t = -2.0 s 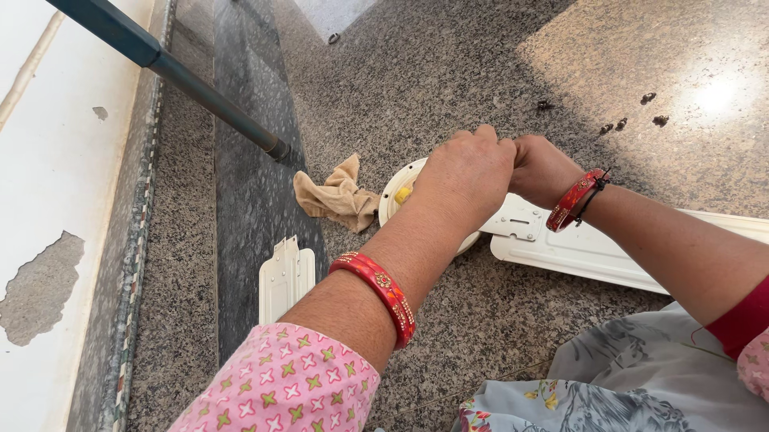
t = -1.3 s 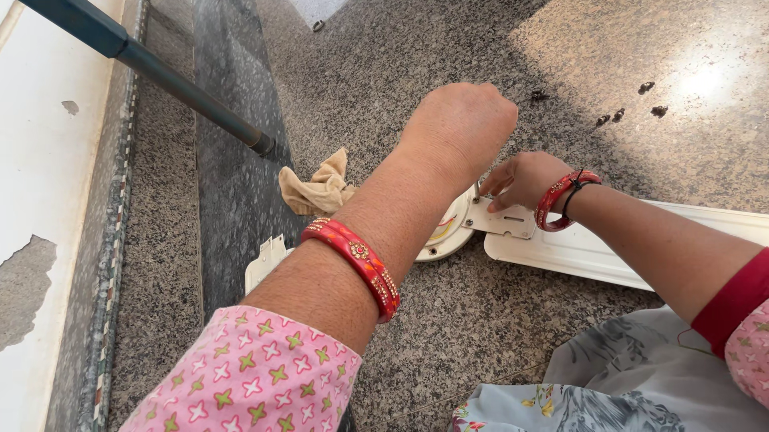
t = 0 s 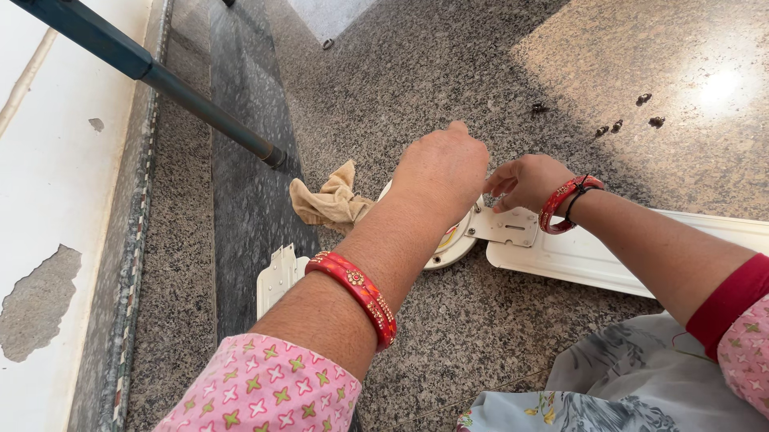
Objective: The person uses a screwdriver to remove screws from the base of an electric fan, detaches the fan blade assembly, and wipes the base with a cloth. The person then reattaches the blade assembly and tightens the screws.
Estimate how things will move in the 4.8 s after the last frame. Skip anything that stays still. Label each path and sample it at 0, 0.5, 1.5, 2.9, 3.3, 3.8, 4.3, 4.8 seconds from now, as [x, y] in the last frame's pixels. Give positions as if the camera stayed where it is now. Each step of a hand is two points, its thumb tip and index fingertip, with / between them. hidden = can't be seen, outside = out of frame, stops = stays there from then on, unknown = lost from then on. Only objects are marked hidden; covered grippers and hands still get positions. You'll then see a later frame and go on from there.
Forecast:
left hand: [467, 175]/[463, 169] [490, 156]/[483, 162] [468, 146]/[466, 134] [475, 144]/[460, 134] [462, 148]/[462, 135] [455, 154]/[448, 143] [460, 151]/[461, 146] [464, 149]/[462, 141]
right hand: [496, 213]/[490, 192] [475, 193]/[478, 173] [466, 180]/[458, 157] [461, 169]/[454, 157] [458, 175]/[449, 152] [457, 174]/[452, 154] [467, 173]/[452, 162] [468, 172]/[458, 151]

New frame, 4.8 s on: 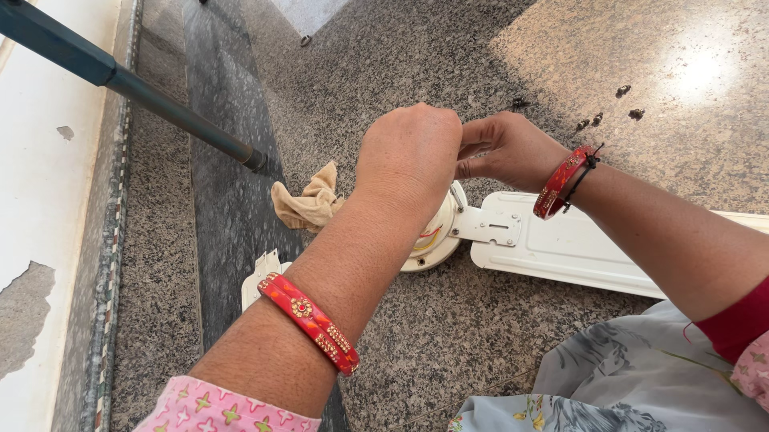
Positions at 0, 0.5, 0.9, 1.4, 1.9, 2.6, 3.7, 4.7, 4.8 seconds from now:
left hand: [443, 151]/[440, 143] [448, 153]/[443, 141] [443, 152]/[440, 140] [452, 135]/[452, 128] [458, 163]/[447, 149] [441, 163]/[444, 155] [446, 165]/[445, 150] [442, 177]/[441, 161] [442, 178]/[440, 159]
right hand: [449, 175]/[439, 152] [448, 168]/[440, 160] [444, 176]/[435, 164] [446, 179]/[443, 166] [449, 173]/[444, 165] [467, 203]/[459, 184] [456, 175]/[443, 167] [454, 187]/[437, 166] [454, 190]/[439, 169]

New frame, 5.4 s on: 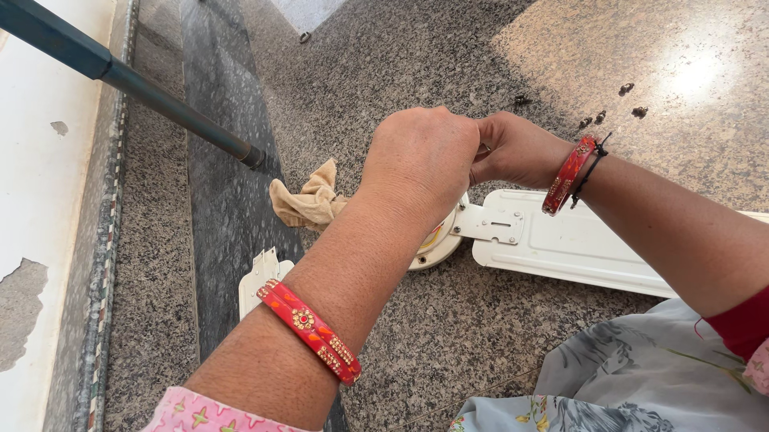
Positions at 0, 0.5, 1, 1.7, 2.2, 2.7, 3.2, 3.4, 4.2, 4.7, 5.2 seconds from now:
left hand: [456, 160]/[454, 153] [460, 156]/[447, 151] [450, 162]/[457, 147] [447, 147]/[448, 138] [439, 161]/[444, 141] [447, 149]/[443, 135] [444, 155]/[437, 143] [452, 166]/[453, 132] [462, 166]/[452, 155] [443, 168]/[446, 149] [445, 171]/[438, 150]
right hand: [454, 183]/[440, 164] [452, 173]/[442, 159] [449, 180]/[443, 159] [449, 171]/[437, 145] [456, 189]/[442, 160] [452, 181]/[440, 167] [446, 180]/[436, 137] [449, 175]/[437, 146] [449, 186]/[438, 155] [449, 188]/[436, 161] [448, 191]/[427, 138]

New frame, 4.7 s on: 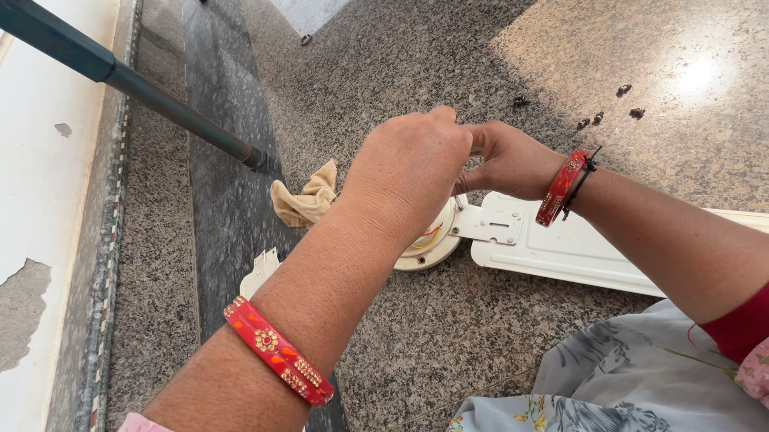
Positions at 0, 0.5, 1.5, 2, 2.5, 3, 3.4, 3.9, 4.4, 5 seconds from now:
green-handled screwdriver: [457, 200] [459, 201] [454, 199] [446, 189] [453, 197] [447, 187] [458, 201] [454, 187] [452, 197] [457, 197]
left hand: [440, 172]/[442, 153] [442, 175]/[435, 154] [440, 161]/[442, 147] [447, 172]/[430, 154] [425, 155]/[425, 142] [445, 170]/[428, 152] [438, 163]/[439, 148] [457, 158]/[446, 140] [443, 158]/[443, 141] [445, 159]/[442, 145]
right hand: [446, 192]/[433, 165] [445, 195]/[424, 142] [446, 192]/[433, 160] [443, 177]/[429, 165] [443, 188]/[427, 154] [444, 178]/[431, 164] [449, 194]/[431, 164] [448, 174]/[436, 167] [450, 188]/[439, 157] [446, 179]/[438, 155]

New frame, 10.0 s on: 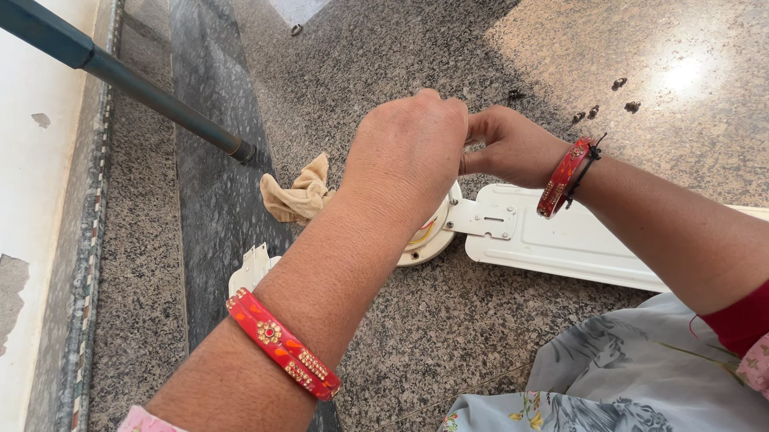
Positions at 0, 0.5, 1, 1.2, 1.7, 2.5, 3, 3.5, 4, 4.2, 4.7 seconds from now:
green-handled screwdriver: [451, 194] [385, 166] [301, 253] [317, 265] [332, 275] stops
small dark metal screw: [454, 202] [446, 204] [438, 206] [435, 206] [435, 206] [443, 191] [444, 182] [479, 146] [566, 103] [565, 102] [572, 103]
left hand: [447, 140]/[446, 129] [382, 163]/[365, 155] [306, 263]/[285, 274] [326, 278]/[308, 281] [339, 285]/[330, 287] [445, 199]/[441, 199] [441, 186]/[436, 180] [482, 150]/[477, 144] [563, 112]/[560, 108] [556, 113]/[558, 112] [496, 145]/[495, 143]
right hand: [445, 172]/[438, 158] [424, 207]/[403, 157] [356, 273]/[339, 217] [358, 297]/[330, 251] [445, 198]/[433, 166] [474, 192]/[464, 176] [466, 191]/[458, 177] [511, 128]/[507, 129] [614, 36]/[602, 37] [610, 34]/[598, 36] [567, 68]/[561, 67]

